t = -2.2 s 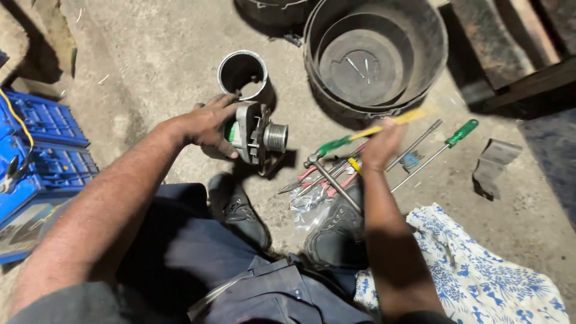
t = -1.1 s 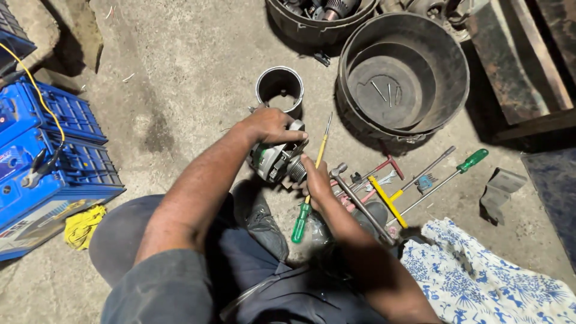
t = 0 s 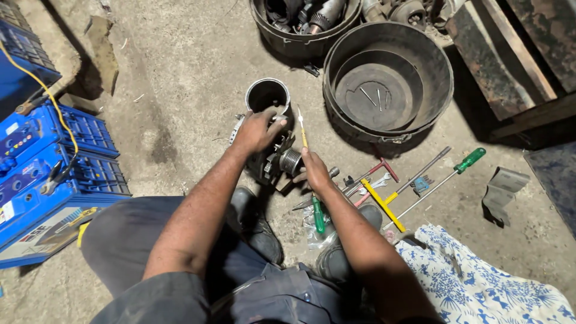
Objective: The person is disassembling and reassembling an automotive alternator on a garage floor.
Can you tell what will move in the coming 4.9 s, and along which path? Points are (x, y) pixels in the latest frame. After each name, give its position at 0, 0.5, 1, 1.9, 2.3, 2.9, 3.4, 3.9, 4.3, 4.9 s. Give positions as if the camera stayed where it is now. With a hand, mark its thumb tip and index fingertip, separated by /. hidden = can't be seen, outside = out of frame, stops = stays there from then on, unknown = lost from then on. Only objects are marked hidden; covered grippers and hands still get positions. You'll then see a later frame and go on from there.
silver alternator with green band: (266, 153) (234, 127) (234, 127) (234, 127) (234, 127) (234, 127) (234, 127) (240, 132) stops
long yellow-shaft screwdriver with green handle: (310, 169) (319, 134) (221, 39) (275, 117) (269, 132) (282, 121) (340, 124) (319, 160) (322, 160) (328, 162)
left hand: (284, 125)/(273, 114) (270, 87)/(273, 89) outside (319, 141)/(320, 132) (316, 151)/(312, 142) (318, 149)/(319, 145) (343, 157)/(341, 144) (291, 137)/(292, 134) (292, 138)/(284, 130) (293, 137)/(285, 133)
right hand: (305, 149)/(298, 152) (309, 130)/(307, 130) (298, 166)/(306, 166) (358, 155)/(357, 137) (349, 167)/(350, 143) (354, 161)/(360, 152) (380, 171)/(385, 159) (363, 196)/(368, 184) (365, 196)/(371, 182) (383, 190)/(377, 189)

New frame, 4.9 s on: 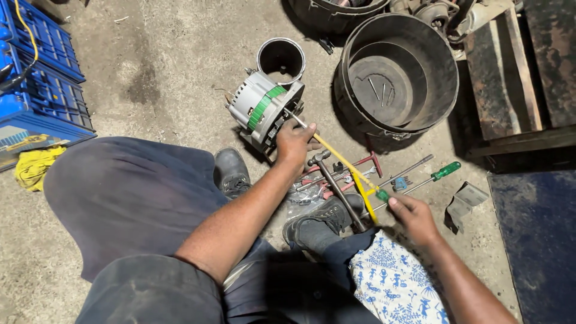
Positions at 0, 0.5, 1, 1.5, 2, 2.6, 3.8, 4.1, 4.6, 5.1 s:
left hand: (314, 125)/(303, 117) (286, 127)/(278, 127) (278, 133)/(270, 131) (281, 133)/(276, 129) (252, 80)/(242, 76) (268, 86)/(251, 75) (264, 81)/(254, 75) (261, 80)/(251, 76) (276, 96)/(249, 73) (274, 96)/(249, 74)
right hand: (391, 201)/(384, 197) (392, 201)/(399, 209) (386, 199)/(386, 203) (386, 208)/(393, 210) (388, 198)/(393, 195) (396, 189)/(396, 191) (396, 198)/(388, 206) (394, 196)/(400, 183) (387, 201)/(393, 187) (390, 198)/(397, 182)

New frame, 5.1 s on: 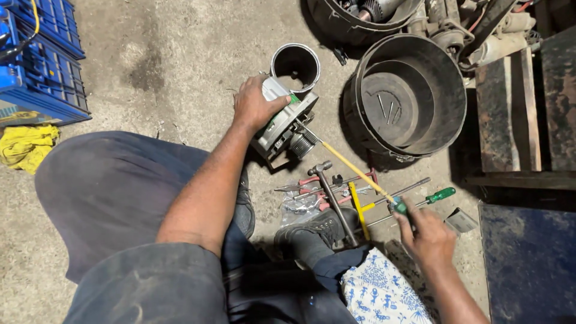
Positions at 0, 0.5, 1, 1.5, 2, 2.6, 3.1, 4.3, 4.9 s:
long yellow-shaft screwdriver with green handle: (356, 170) (354, 168) (354, 174) (353, 182) (349, 181) (355, 178) (352, 177) (357, 181) (356, 181)
left hand: (289, 103)/(265, 78) (288, 102)/(264, 76) (289, 102)/(266, 77) (291, 102)/(267, 76) (291, 101)/(266, 76) (275, 89)/(268, 76) stops
right hand: (392, 220)/(401, 205) (392, 213)/(399, 209) (397, 211)/(397, 209) (393, 213)/(385, 230) (391, 213)/(387, 218) (393, 220)/(389, 225) stops

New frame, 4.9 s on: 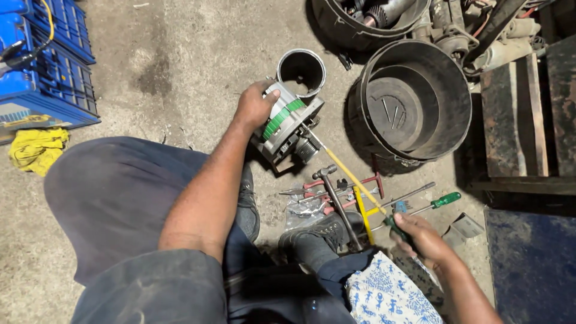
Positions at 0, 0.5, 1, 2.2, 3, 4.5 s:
long yellow-shaft screwdriver with green handle: (357, 183) (358, 179) (355, 180) (359, 184) (362, 171) (364, 174)
left hand: (278, 93)/(272, 81) (290, 105)/(273, 82) (291, 109)/(272, 81) (293, 108)/(274, 81) (283, 96)/(274, 81) (293, 115)/(274, 78)
right hand: (398, 219)/(391, 227) (396, 221)/(390, 223) (391, 227)/(392, 213) (397, 218)/(393, 224) (396, 216)/(404, 210) (397, 221)/(402, 205)

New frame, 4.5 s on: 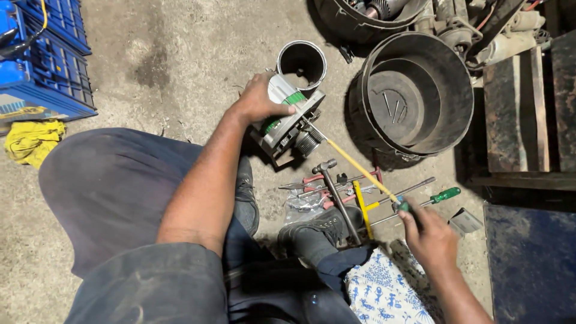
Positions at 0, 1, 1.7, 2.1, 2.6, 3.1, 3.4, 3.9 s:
silver alternator with green band: (285, 112) (285, 115) (289, 112) (289, 114) (289, 114) (291, 118) stops
left hand: (291, 110)/(271, 72) (294, 123)/(271, 72) (293, 121)/(274, 72) (294, 121)/(275, 73) (294, 121)/(275, 73) (294, 121)/(277, 77) (294, 122)/(278, 80) (292, 114)/(280, 83)
right hand: (396, 218)/(401, 202) (392, 212)/(382, 214) (396, 216)/(395, 206) (397, 215)/(389, 213) (395, 210)/(402, 197) (386, 211)/(393, 197) (388, 212)/(396, 199) (389, 213)/(398, 200)

